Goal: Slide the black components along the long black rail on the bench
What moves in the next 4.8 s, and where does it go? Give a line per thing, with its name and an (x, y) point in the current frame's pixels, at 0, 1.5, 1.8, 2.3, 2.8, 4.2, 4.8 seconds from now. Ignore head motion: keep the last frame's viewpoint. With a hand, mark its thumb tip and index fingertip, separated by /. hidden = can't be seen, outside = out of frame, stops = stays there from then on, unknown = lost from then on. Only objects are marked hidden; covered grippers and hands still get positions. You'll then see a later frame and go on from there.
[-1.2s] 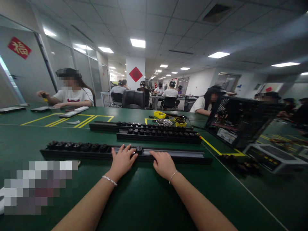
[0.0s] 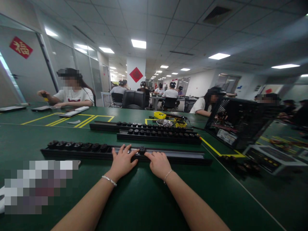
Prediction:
small black plastic component: (142, 150) (145, 151) (146, 151) (147, 151) (149, 151) (151, 151) (153, 151)
right hand: (152, 161)/(145, 154) (154, 161)/(147, 155) (154, 161)/(148, 155) (156, 161)/(150, 155) (158, 161)/(151, 155) (162, 162)/(154, 155) (163, 162)/(155, 155)

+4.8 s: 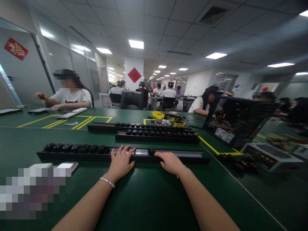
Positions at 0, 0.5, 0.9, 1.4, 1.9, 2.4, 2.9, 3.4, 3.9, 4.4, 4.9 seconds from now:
small black plastic component: (152, 151) (153, 151) (154, 151) (155, 151) (156, 152) (158, 151) (160, 152) (161, 152) (163, 152) (165, 152) (167, 151)
right hand: (162, 162)/(154, 155) (163, 162)/(155, 156) (163, 161)/(156, 156) (165, 162)/(158, 156) (165, 162)/(159, 157) (167, 163)/(161, 156) (169, 163)/(162, 156) (172, 163)/(164, 155) (172, 163)/(165, 156) (174, 163)/(167, 155) (174, 161)/(168, 156)

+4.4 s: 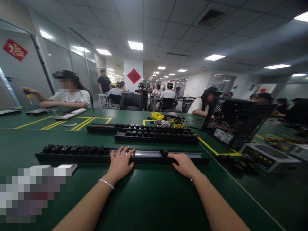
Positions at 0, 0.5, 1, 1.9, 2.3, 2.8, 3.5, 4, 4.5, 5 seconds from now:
small black plastic component: (165, 153) (167, 152) (168, 153) (170, 152) (173, 153) (174, 152) (174, 152) (175, 152) stops
right hand: (174, 164)/(167, 156) (174, 162)/(168, 157) (176, 162)/(170, 157) (177, 162)/(172, 157) (179, 161)/(175, 158) (179, 157)/(177, 157) (178, 153)/(178, 150) (180, 154)/(178, 150) (181, 154)/(179, 149) (182, 155)/(181, 150)

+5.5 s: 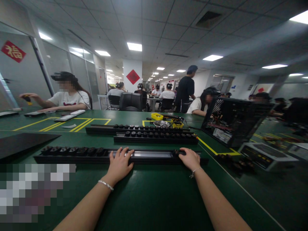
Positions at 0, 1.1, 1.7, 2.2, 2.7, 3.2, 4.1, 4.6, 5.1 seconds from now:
small black plastic component: (176, 152) (177, 153) (177, 153) (180, 153) (180, 152) (181, 153) (185, 153) (186, 153) (188, 153)
right hand: (181, 154)/(180, 150) (182, 155)/(181, 150) (182, 154)/(181, 150) (185, 155)/(184, 150) (184, 155)/(184, 150) (185, 155)/(184, 150) (189, 155)/(188, 151) (190, 154)/(191, 150) (192, 155)/(194, 150)

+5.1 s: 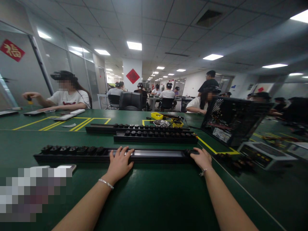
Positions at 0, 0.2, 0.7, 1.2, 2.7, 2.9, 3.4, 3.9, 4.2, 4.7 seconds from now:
small black plastic component: (188, 152) (188, 152) (190, 152) (192, 152) (197, 152) (198, 153) (199, 152) (201, 153) (202, 152) (203, 153)
right hand: (192, 154)/(193, 149) (191, 154)/(194, 149) (194, 154)/(194, 149) (196, 154)/(195, 150) (200, 155)/(199, 152) (201, 155)/(200, 152) (201, 155)/(201, 152) (203, 154)/(201, 151) (197, 151)/(200, 147) (197, 152)/(201, 151)

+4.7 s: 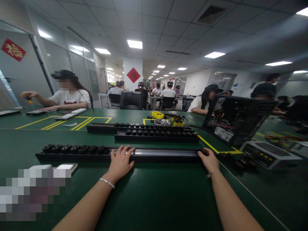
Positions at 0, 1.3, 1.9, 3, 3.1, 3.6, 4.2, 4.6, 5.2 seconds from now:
small black plastic component: (205, 152) (208, 152) (210, 152) hidden hidden (220, 157) stops

